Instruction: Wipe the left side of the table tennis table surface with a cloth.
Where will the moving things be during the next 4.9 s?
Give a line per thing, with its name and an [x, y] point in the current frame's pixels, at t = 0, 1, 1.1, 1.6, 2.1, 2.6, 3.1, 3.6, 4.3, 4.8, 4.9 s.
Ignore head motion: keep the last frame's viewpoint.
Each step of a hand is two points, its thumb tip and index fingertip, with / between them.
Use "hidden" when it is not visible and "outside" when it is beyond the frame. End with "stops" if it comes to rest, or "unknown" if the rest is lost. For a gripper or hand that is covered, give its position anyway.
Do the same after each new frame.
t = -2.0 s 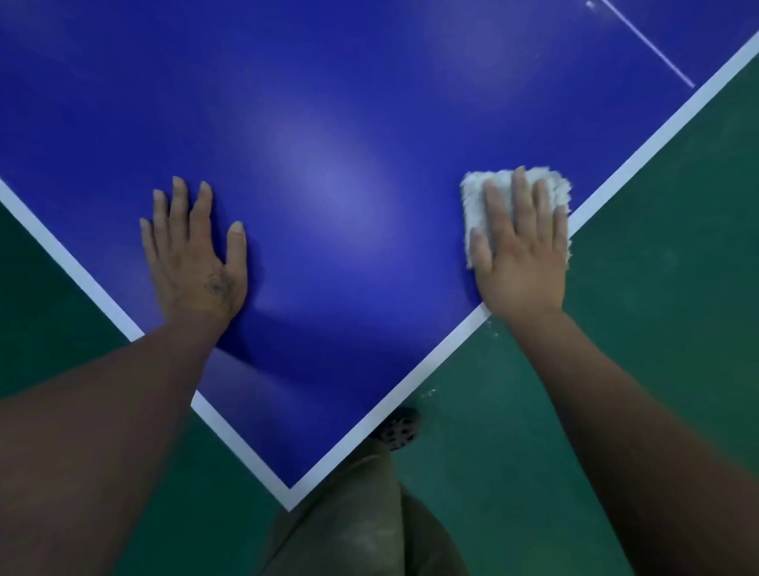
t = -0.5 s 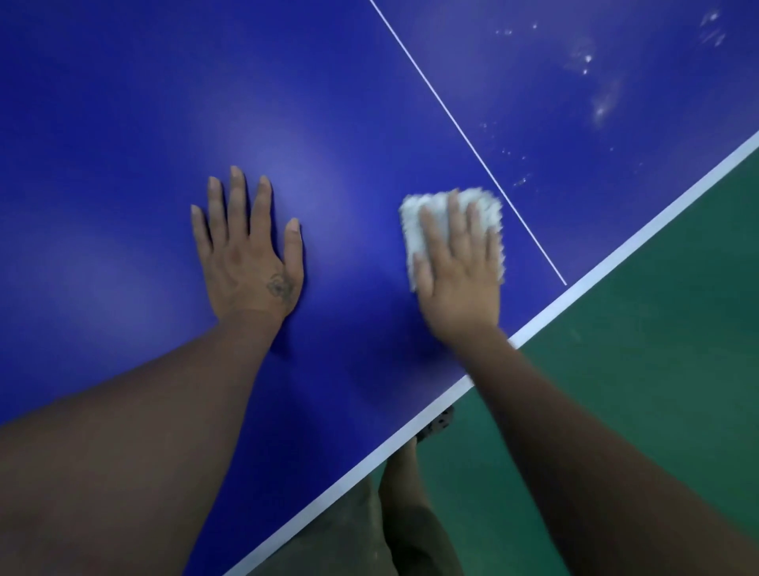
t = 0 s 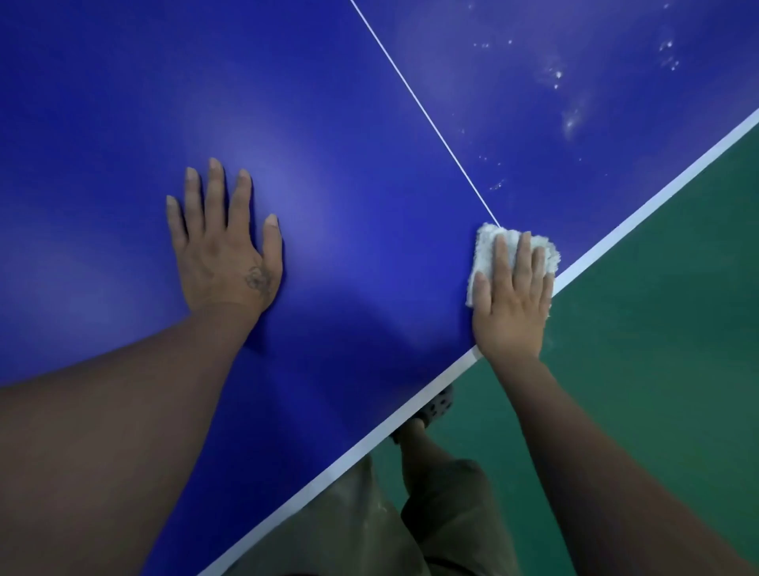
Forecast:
white cleaning cloth: [514, 270] [506, 237] [512, 284] [515, 121] [584, 173] [589, 215] [620, 90] [535, 91] [592, 59] [617, 155] [580, 135]
left hand: [264, 215]/[229, 169] [363, 222]/[317, 192] [390, 210]/[343, 182] [403, 201]/[356, 176] [404, 201]/[358, 176] [404, 199]/[359, 173] [405, 198]/[360, 172] [406, 196]/[361, 170] [511, 174]/[465, 163] [507, 177]/[466, 162] [506, 177]/[467, 162]
right hand: [487, 274]/[506, 238] [481, 251]/[486, 208] [486, 302]/[488, 259] [491, 133]/[493, 93] [560, 188]/[558, 150] [568, 229]/[571, 190] [602, 98]/[611, 63] [514, 109]/[509, 67] [573, 77]/[568, 38] [599, 178]/[584, 141] [564, 160]/[550, 122]

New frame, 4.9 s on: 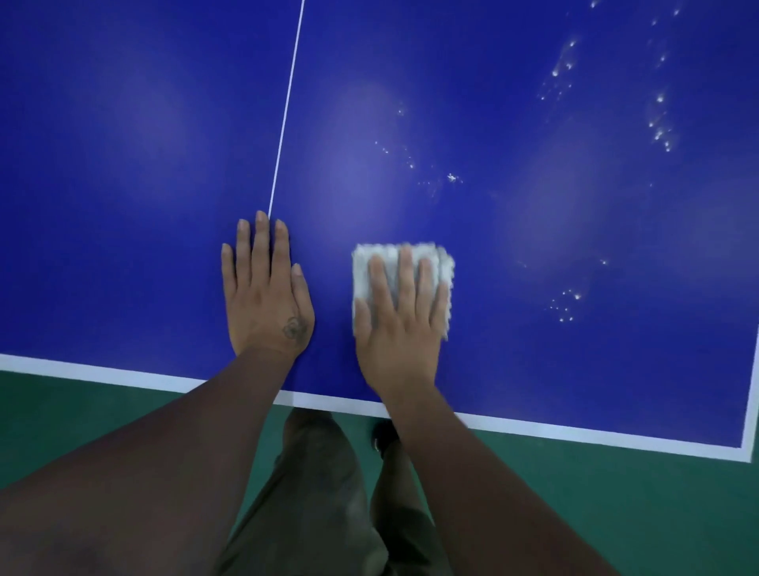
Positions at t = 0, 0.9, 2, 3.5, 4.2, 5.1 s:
white cleaning cloth: [402, 292] [564, 259] [530, 339] [641, 342] [706, 370] [671, 375]
left hand: [290, 263]/[269, 221] [437, 307]/[406, 269] [432, 309]/[411, 269] [439, 308]/[417, 269] [439, 308]/[419, 266] [576, 314]/[543, 287]
right hand: [368, 300]/[386, 258] [536, 261]/[559, 225] [501, 350]/[515, 309] [610, 350]/[625, 311] [677, 382]/[686, 340] [657, 405]/[642, 365]

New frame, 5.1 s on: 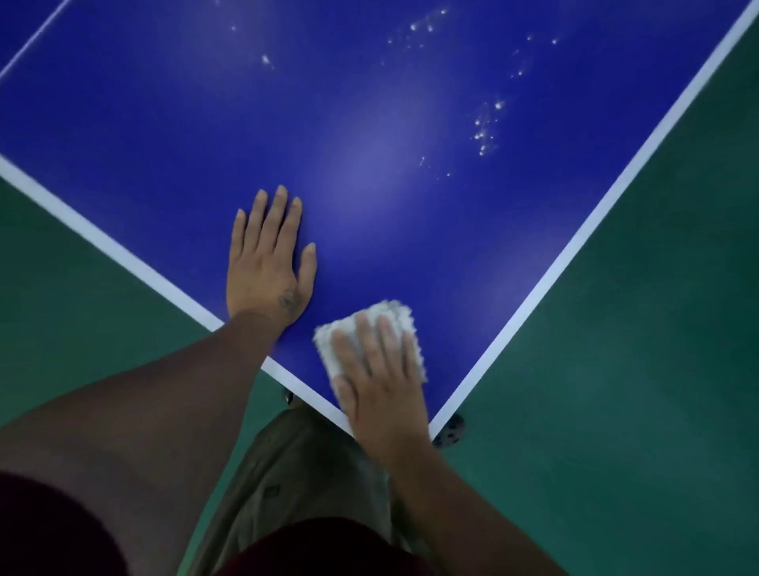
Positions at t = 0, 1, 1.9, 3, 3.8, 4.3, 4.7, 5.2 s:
white cleaning cloth: [371, 352] [418, 262] [426, 115] [247, 89] [185, 28] outside outside outside
left hand: [307, 240]/[289, 198] [316, 243]/[283, 213] [304, 244]/[278, 215] [284, 223]/[238, 209] [258, 188]/[204, 186] [258, 185]/[204, 181] [258, 183]/[205, 178] [295, 105]/[245, 132]
right hand: [345, 372]/[349, 327] [399, 286]/[387, 245] [407, 139]/[396, 97] [232, 121]/[206, 80] [170, 66]/[140, 21] [285, 2]/outside outside outside

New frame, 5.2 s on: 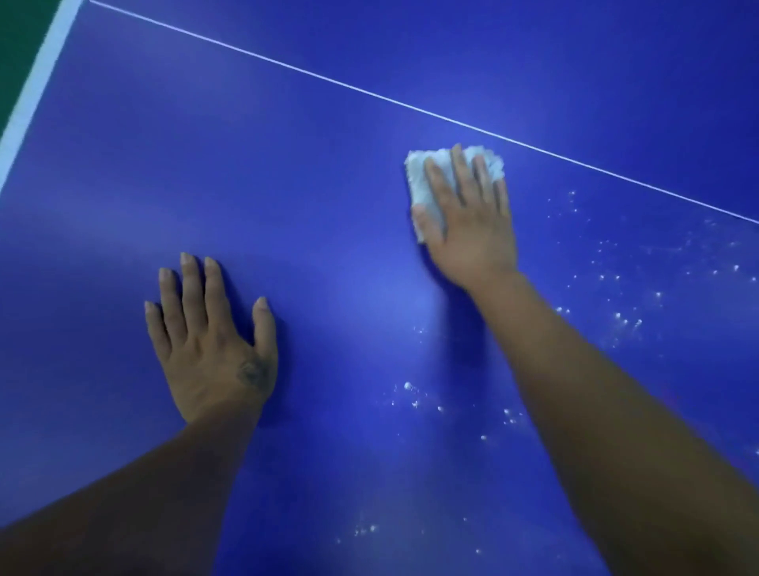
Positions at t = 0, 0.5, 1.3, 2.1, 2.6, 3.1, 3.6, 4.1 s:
white cleaning cloth: [457, 194] [518, 298] [496, 318] [517, 354] [438, 420] [333, 440] [492, 452] [374, 535]
left hand: [252, 304]/[193, 266] [251, 302]/[195, 264] [247, 303]/[196, 264] [248, 304]/[197, 264] [188, 434]/[168, 378] [144, 486]/[122, 430] [141, 488]/[123, 429] [140, 493]/[123, 430]
right hand: [424, 206]/[438, 162] [485, 299]/[518, 269] [459, 322]/[487, 286] [482, 350]/[520, 321] [400, 425]/[427, 379] [289, 449]/[318, 396] [458, 443]/[496, 408] [336, 539]/[362, 485]

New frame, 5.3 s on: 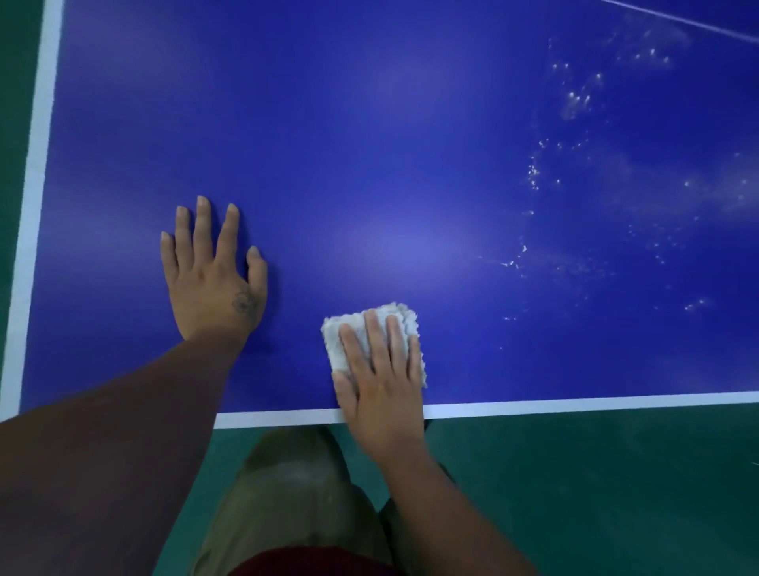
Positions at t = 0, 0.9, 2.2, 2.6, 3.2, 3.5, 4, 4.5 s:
white cleaning cloth: [374, 353] [499, 269] [489, 138] [526, 132] [567, 84] [512, 26] [575, 29] [605, 39]
left hand: [249, 247]/[223, 204] [384, 247]/[361, 214] [377, 246]/[358, 213] [402, 209]/[377, 184] [456, 113]/[431, 82] stops
right hand: [344, 368]/[352, 324] [478, 283]/[478, 245] [465, 147]/[470, 111] [500, 135]/[509, 104] [543, 90]/[556, 62] [490, 31]/outside [555, 24]/outside [582, 39]/[595, 14]

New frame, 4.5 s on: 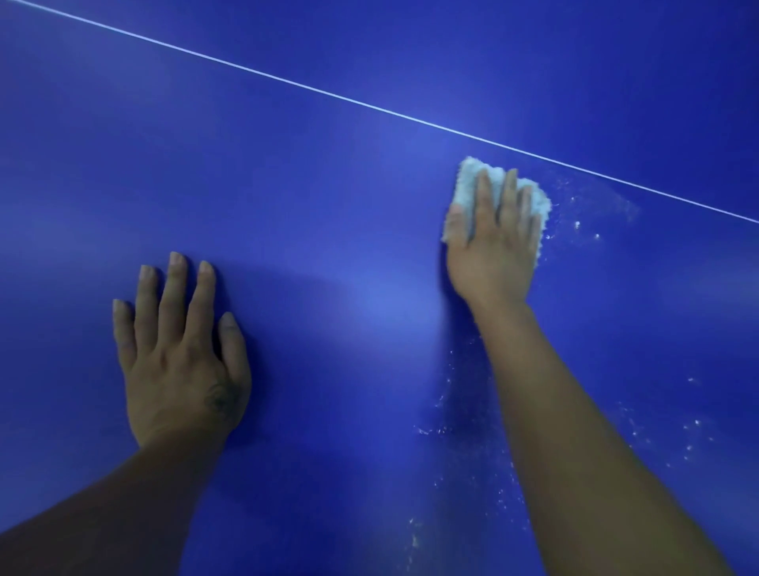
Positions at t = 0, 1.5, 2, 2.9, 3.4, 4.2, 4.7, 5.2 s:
white cleaning cloth: [497, 209] [423, 351] [469, 412] [316, 549] outside outside outside outside
left hand: [218, 316]/[190, 264] [217, 319]/[186, 265] [192, 552]/[169, 488] [171, 566]/[163, 507] outside/[165, 512] outside/[208, 562] outside/[224, 567] outside/[220, 563]
right hand: [462, 207]/[490, 173] [385, 343]/[424, 305] [431, 406]/[468, 362] [261, 566]/[296, 498] outside/[377, 529] outside outside outside/[504, 532]

